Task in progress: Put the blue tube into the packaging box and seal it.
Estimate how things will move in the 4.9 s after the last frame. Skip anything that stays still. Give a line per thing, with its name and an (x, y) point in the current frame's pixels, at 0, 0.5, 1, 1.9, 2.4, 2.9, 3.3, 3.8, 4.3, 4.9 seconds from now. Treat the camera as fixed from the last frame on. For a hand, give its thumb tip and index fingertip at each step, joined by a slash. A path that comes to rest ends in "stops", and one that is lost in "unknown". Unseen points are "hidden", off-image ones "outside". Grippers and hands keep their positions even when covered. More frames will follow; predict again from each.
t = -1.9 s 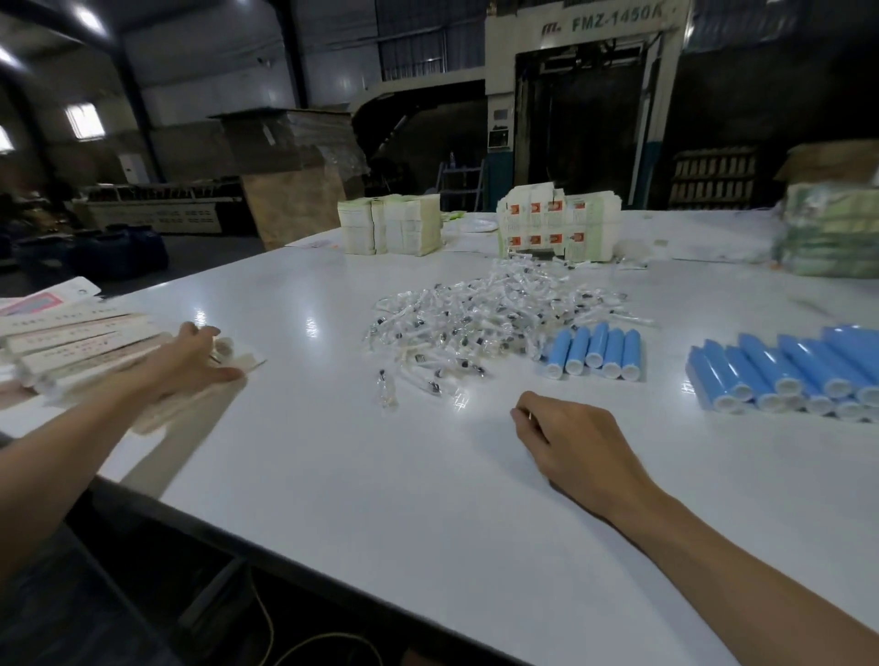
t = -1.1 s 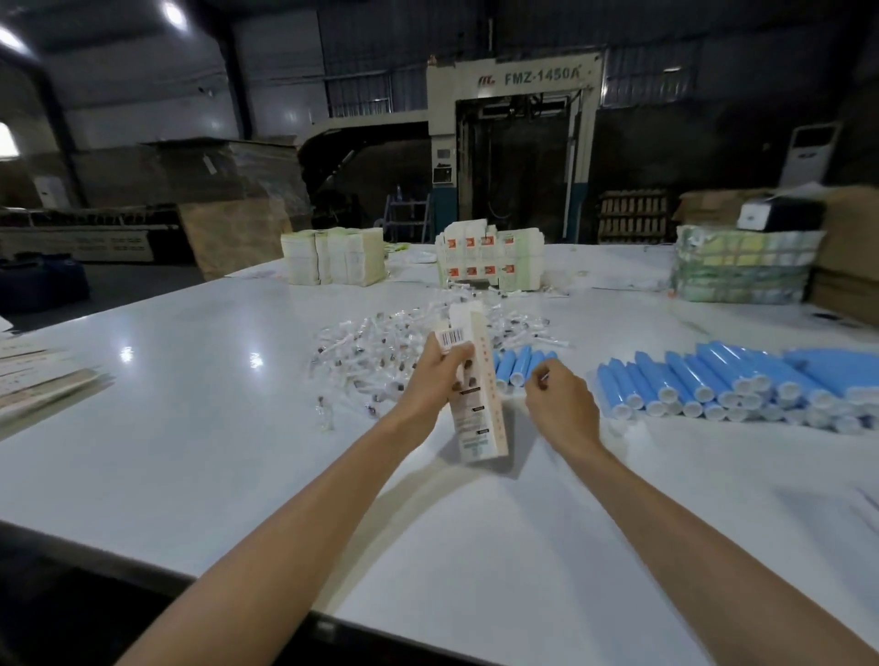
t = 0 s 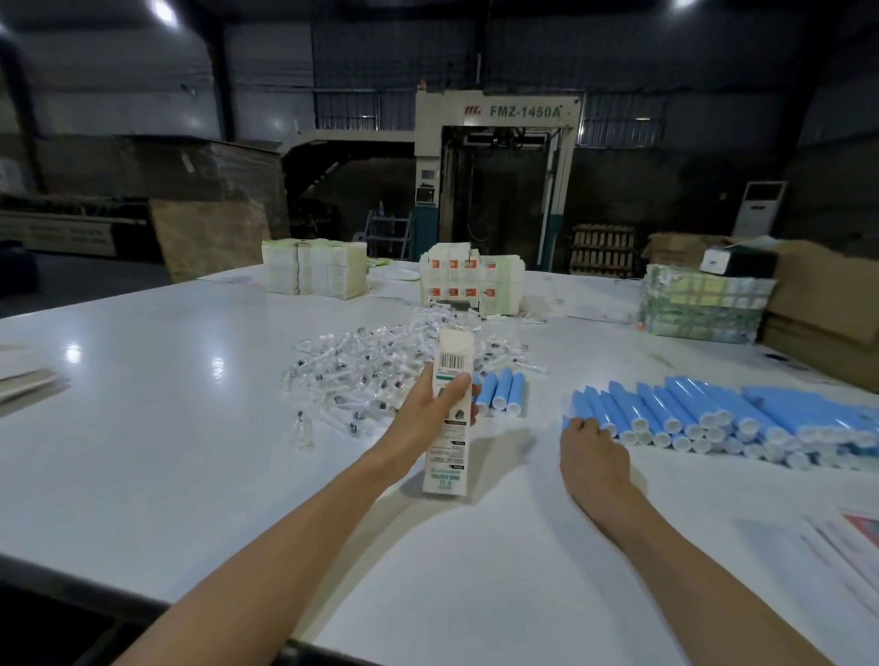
white printed packaging box: (450, 415) (473, 424) (472, 430) (382, 408) (377, 408) (386, 408) (443, 417) (473, 430) (479, 434) (480, 436)
blue tube with white end: (567, 423) (569, 314) (519, 315) hidden hidden hidden hidden hidden hidden hidden
small clear-wrapped brush head: hidden hidden hidden hidden hidden (436, 405) (510, 381) (557, 332) (517, 334) hidden
left hand: (466, 371)/(465, 365) (487, 393)/(487, 374) (492, 391)/(490, 373) (392, 378)/(385, 366) (385, 382)/(384, 369) (395, 381)/(398, 368) (456, 393)/(451, 373) (490, 403)/(491, 386) (502, 398)/(503, 381) (505, 398)/(507, 383)
right hand: (576, 439)/(580, 429) (576, 293)/(577, 301) (513, 300)/(537, 272) (456, 394)/(449, 387) (389, 408)/(388, 404) (469, 419)/(468, 428) (510, 406)/(510, 420) (556, 360)/(575, 376) (550, 328)/(575, 324) (495, 349)/(497, 353)

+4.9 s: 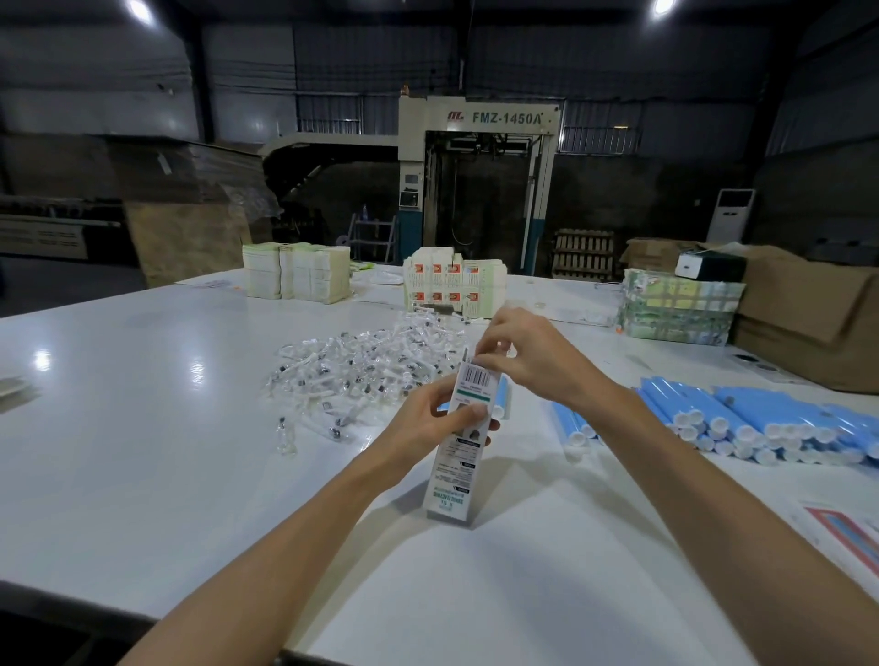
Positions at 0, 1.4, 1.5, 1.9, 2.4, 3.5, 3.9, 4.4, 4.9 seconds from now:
white printed packaging box: (461, 439) (483, 447) (486, 449) (491, 462) (490, 459) (491, 462) (492, 470) stops
left hand: (486, 402)/(488, 386) (500, 409)/(483, 369) (504, 413)/(488, 370) (510, 421)/(498, 379) (508, 421)/(494, 378) (514, 430)/(487, 367) (516, 437)/(492, 377) (509, 431)/(488, 384) (489, 394)/(491, 376)
right hand: (476, 354)/(478, 357) (514, 379)/(503, 368) (529, 370)/(520, 359) (522, 377)/(519, 375) (521, 367)/(512, 373) (520, 380)/(514, 381) (517, 388)/(513, 388) (508, 393)/(506, 390) (511, 394)/(506, 391)

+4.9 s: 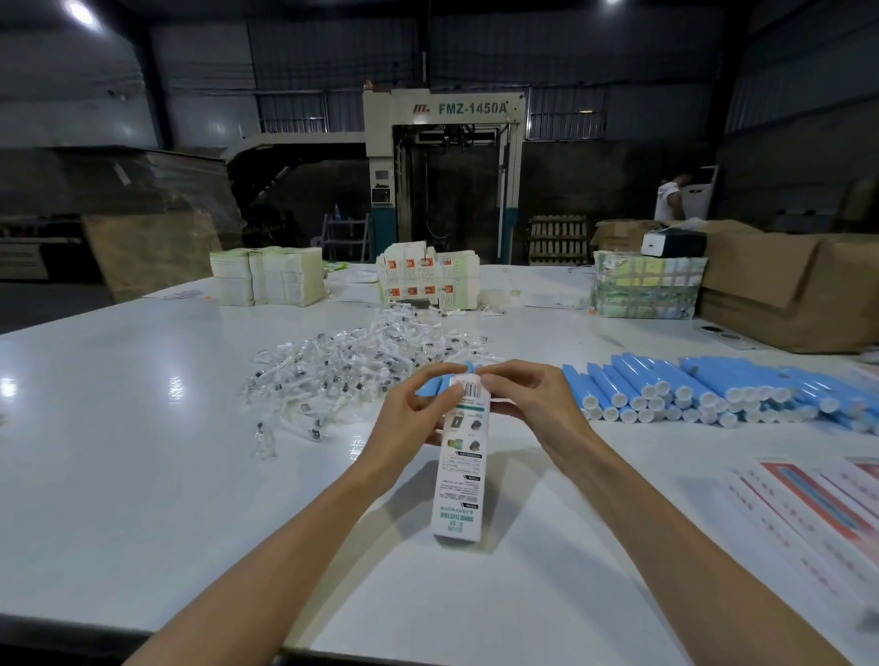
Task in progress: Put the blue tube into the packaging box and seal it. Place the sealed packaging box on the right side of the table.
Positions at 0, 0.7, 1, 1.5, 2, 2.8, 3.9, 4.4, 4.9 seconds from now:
white printed packaging box: (463, 457) (458, 463) (464, 462) (472, 430) (644, 461) outside hidden hidden hidden
left hand: (460, 382)/(461, 364) (459, 386)/(456, 372) (461, 386)/(456, 378) (445, 374)/(443, 365) (489, 446)/(501, 425) (477, 451)/(499, 451) (196, 409)/(203, 401) unknown
right hand: (482, 380)/(477, 378) (469, 385)/(464, 384) (470, 385)/(465, 382) (481, 385)/(448, 403) (602, 431)/(628, 429) (779, 470)/(822, 449) (384, 433)/(400, 458) (336, 434)/(356, 454) (330, 442)/(352, 459)

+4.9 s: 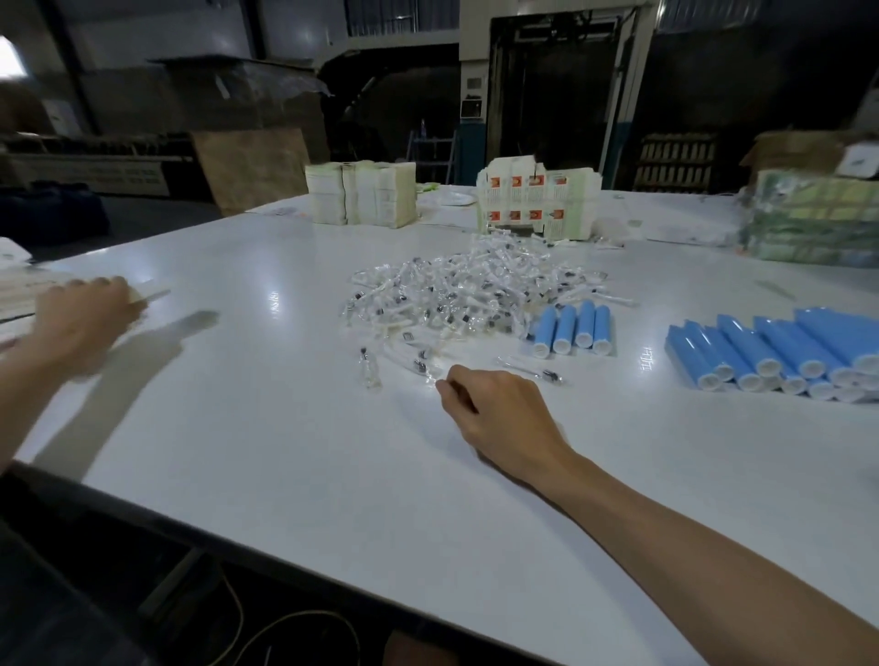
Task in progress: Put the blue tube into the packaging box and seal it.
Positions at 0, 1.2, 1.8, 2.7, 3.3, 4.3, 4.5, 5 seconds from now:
white printed packaging box: (89, 310) (574, 360) (569, 358) (632, 389) (619, 393) (494, 342) (522, 350) (615, 390)
blue tube with white end: (602, 328) (602, 328) (619, 353) (701, 194) (623, 258) hidden hidden hidden
small clear-wrapped brush head: hidden hidden hidden hidden hidden hidden (562, 352) (654, 214)
left hand: (147, 306)/(118, 300) (555, 322)/(555, 321) (553, 322)/(555, 319) (608, 341)/(607, 321) (605, 341)/(605, 326) (491, 309)/(492, 303) (514, 317)/(513, 308) (593, 340)/(590, 327)
right hand: (445, 381)/(468, 403) (644, 360)/(635, 331) (653, 375)/(642, 362) (700, 181)/(754, 160) (617, 270)/(637, 243) (537, 370)/(549, 379) (582, 356)/(586, 368) (652, 211)/(677, 173)

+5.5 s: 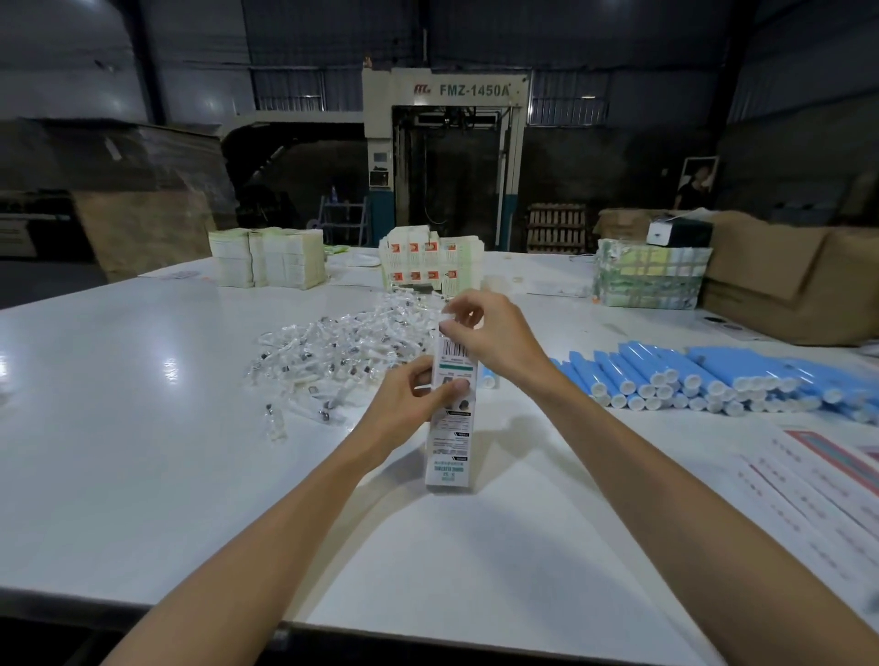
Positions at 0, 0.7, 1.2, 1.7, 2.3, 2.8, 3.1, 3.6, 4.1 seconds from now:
white printed packaging box: (452, 408) (459, 404) (465, 406) (467, 414) (477, 429) stops
left hand: (463, 374)/(460, 363) (466, 374)/(465, 354) (471, 378)/(453, 319) (475, 382)/(462, 339) (486, 392)/(478, 347) (487, 394)/(472, 344) (495, 404)/(465, 342) (490, 396)/(466, 341) (462, 360)/(458, 335)
right hand: (445, 321)/(446, 312) (468, 362)/(477, 324) (475, 361)/(474, 326) (475, 365)/(472, 349) (502, 340)/(492, 337) (493, 338)/(485, 339) (494, 345)/(489, 343) (492, 345)/(481, 345) (478, 364)/(477, 342)

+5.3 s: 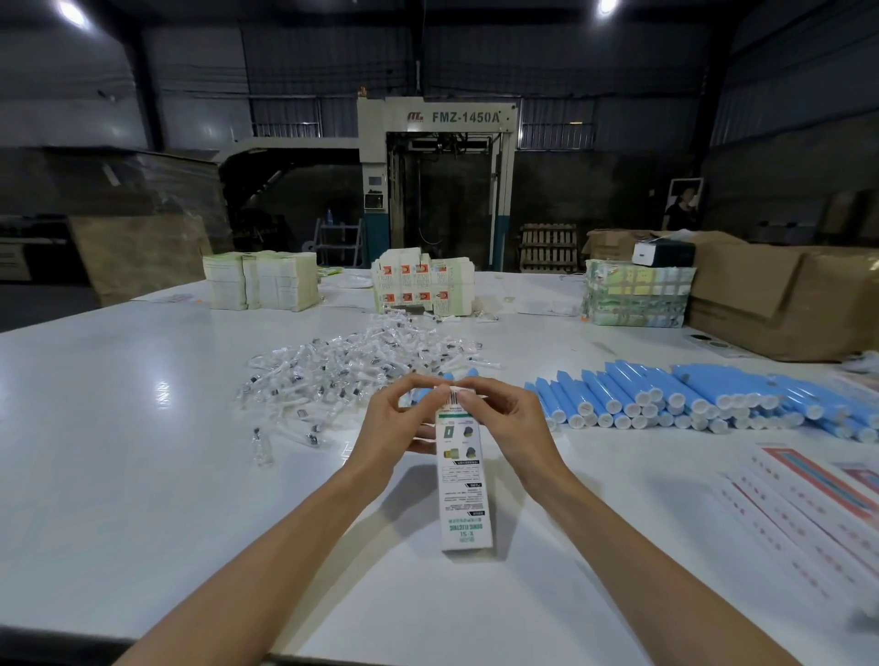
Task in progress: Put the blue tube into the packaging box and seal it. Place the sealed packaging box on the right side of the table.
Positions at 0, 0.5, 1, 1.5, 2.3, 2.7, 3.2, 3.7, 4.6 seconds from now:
white printed packaging box: (463, 470) (465, 466) (494, 441) (702, 481) (734, 506) stops
white printed packaging box: hidden hidden hidden hidden outside outside outside outside (351, 390)
left hand: (447, 385)/(447, 383) (451, 388)/(449, 385) (457, 390)/(461, 386) (478, 469)/(494, 458) (344, 482)/(360, 481) (111, 454)/(111, 441) outside outside (372, 372)/(374, 378)
right hand: (462, 389)/(455, 383) (464, 388)/(458, 383) (492, 402)/(468, 397) (651, 481)/(671, 459) (363, 430)/(367, 450) (256, 447)/(262, 472) (246, 455)/(245, 479) (239, 463)/(242, 485) (449, 406)/(448, 380)

